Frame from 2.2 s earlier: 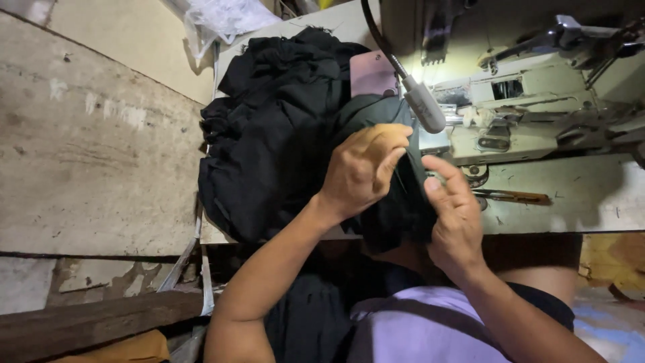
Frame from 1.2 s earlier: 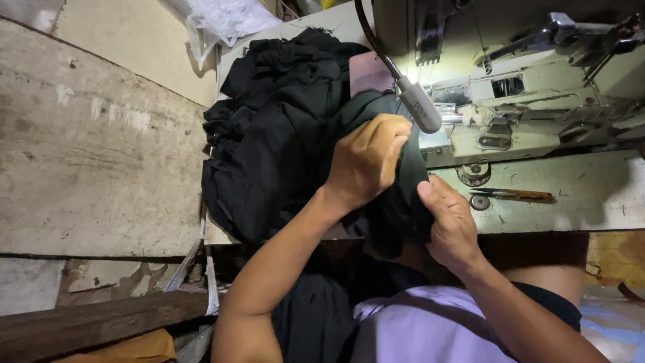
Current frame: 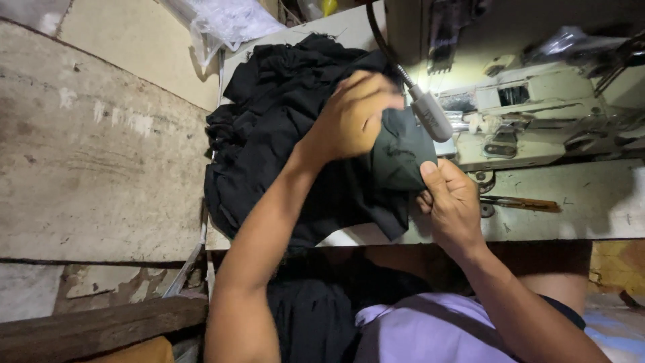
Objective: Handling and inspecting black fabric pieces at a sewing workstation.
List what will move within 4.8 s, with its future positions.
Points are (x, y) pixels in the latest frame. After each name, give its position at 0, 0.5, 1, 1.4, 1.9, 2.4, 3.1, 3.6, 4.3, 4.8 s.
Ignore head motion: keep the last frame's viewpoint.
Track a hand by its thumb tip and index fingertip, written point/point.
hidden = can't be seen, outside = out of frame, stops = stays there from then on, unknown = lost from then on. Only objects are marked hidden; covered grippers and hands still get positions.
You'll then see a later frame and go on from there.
black fabric garment: (381, 161) (366, 163) (367, 170) (371, 174) (379, 172) (388, 168) (376, 140) (355, 148) (342, 149) (341, 153)
orange thread snips: (523, 204) (523, 204) (523, 204) (523, 204) (523, 204) (523, 204) (523, 204) (523, 204) (512, 205) (456, 167)
left hand: (381, 111)/(397, 111) (345, 163)/(347, 171) (381, 259)/(376, 257) (392, 268)/(383, 268) (405, 273)/(394, 273) (405, 183)/(411, 161) (376, 146)/(391, 139) (359, 184)/(364, 180) (391, 152)/(388, 162) (398, 166)/(400, 172)
right hand: (428, 165)/(416, 183) (413, 178)/(408, 183) (388, 183)/(377, 190) (427, 179)/(414, 178) (433, 183)/(428, 171) (440, 187)/(426, 184) (430, 166)/(423, 167) (365, 195)/(354, 189) (508, 213)/(519, 202) (444, 176)/(450, 154)

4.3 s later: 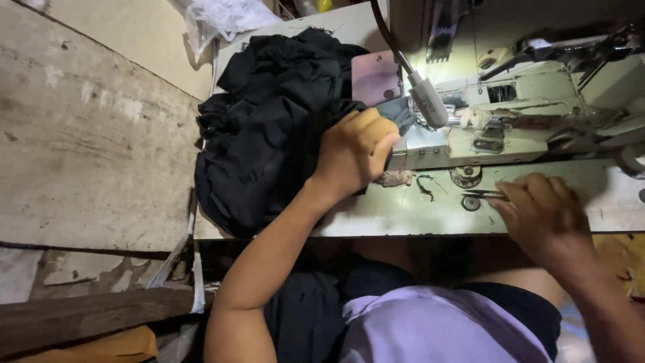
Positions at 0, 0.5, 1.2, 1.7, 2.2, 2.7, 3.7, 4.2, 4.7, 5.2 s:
black fabric garment: (341, 131) (341, 134) (347, 142) (363, 159) (379, 162) (383, 156) (382, 133) (373, 141) (377, 164) (387, 162)
orange thread snips: (498, 195) (448, 154) (493, 180) (498, 172) stops
left hand: (388, 136)/(385, 146) (395, 148)/(396, 153) (330, 163)/(333, 154) (369, 214)/(367, 218) (392, 241)/(391, 247) (402, 164)/(411, 153) (381, 136)/(396, 109) (339, 189)/(344, 185) (383, 255)/(389, 249) (390, 160)/(398, 128)
right hand: (494, 203)/(504, 192) (437, 163)/(443, 142) (490, 185)/(498, 173) (398, 190)/(388, 185) (427, 167)/(422, 170) (438, 149)/(421, 144) (420, 160)/(410, 170) (420, 159)/(412, 162) (432, 190)/(422, 189) (427, 180)/(411, 173)

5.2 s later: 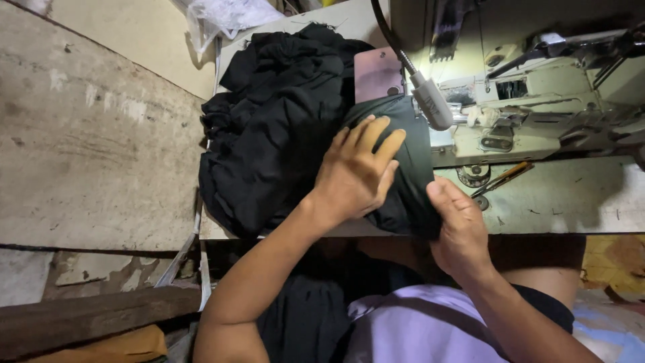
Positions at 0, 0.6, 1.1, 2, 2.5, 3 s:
black fabric garment: (391, 166) (387, 137) (374, 138) (392, 154) (391, 131) (385, 118)
left hand: (395, 165)/(402, 132) (389, 121)/(395, 96) (347, 158)/(342, 159) (371, 165)/(386, 162) (379, 143)/(391, 142) (383, 170)/(410, 155)
right hand: (433, 185)/(416, 177) (432, 172)/(418, 172) (431, 157)/(423, 156) (447, 244)/(449, 240) (441, 212)/(440, 209) (435, 180)/(431, 176)

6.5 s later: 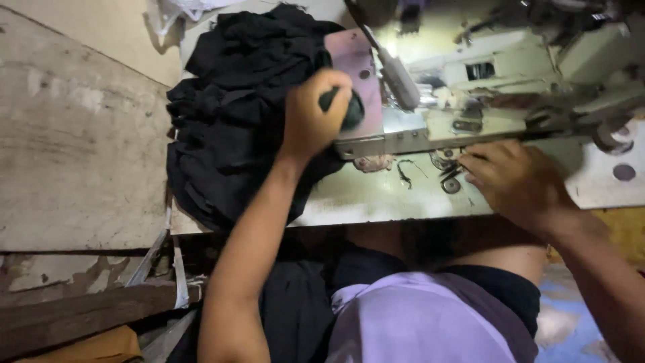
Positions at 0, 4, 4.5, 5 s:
black fabric garment: (307, 111) (236, 127) (241, 143) (251, 158)
orange thread snips: (464, 166) (474, 186) stops
right hand: (474, 175)/(465, 164) outside (258, 37)/(246, 25) (277, 76)/(259, 67)

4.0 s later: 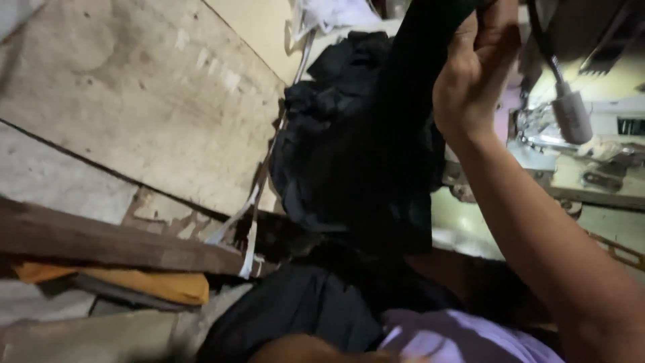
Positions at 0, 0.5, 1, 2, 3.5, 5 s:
black fabric garment: (398, 121) (399, 137) (395, 153) (347, 118) (447, 133) (458, 170)
orange thread snips: (610, 248) (610, 248) (610, 248) (610, 248) (610, 248) (609, 174)
right hand: (481, 2)/outside (462, 44)/(450, 32) (450, 84)/(438, 72) unknown

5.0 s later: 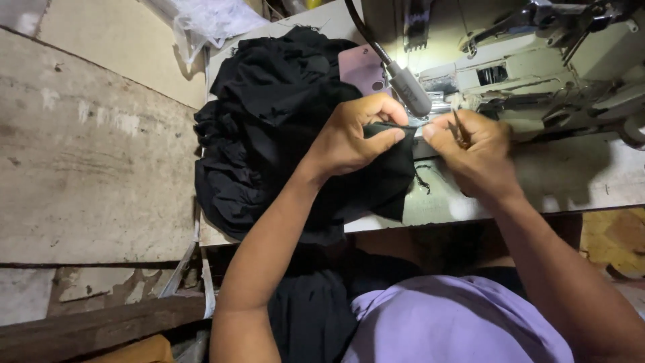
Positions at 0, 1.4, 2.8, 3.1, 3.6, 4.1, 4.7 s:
black fabric garment: (348, 161) (353, 169) (341, 143) (340, 136) (367, 155) stops
orange thread snips: (460, 129) hidden (518, 189) stops
left hand: (402, 131)/(408, 122) (406, 127)/(414, 128) (386, 165)/(384, 160) (382, 154)/(382, 149) (342, 133)/(348, 131) (366, 139)/(380, 131) (363, 139)/(371, 130)
right hand: (424, 130)/(428, 131) (417, 138)/(417, 158) (400, 150)/(406, 148) (416, 136)/(409, 151) (429, 131)/(415, 146) (422, 130)/(415, 138) (399, 146)/(401, 136)

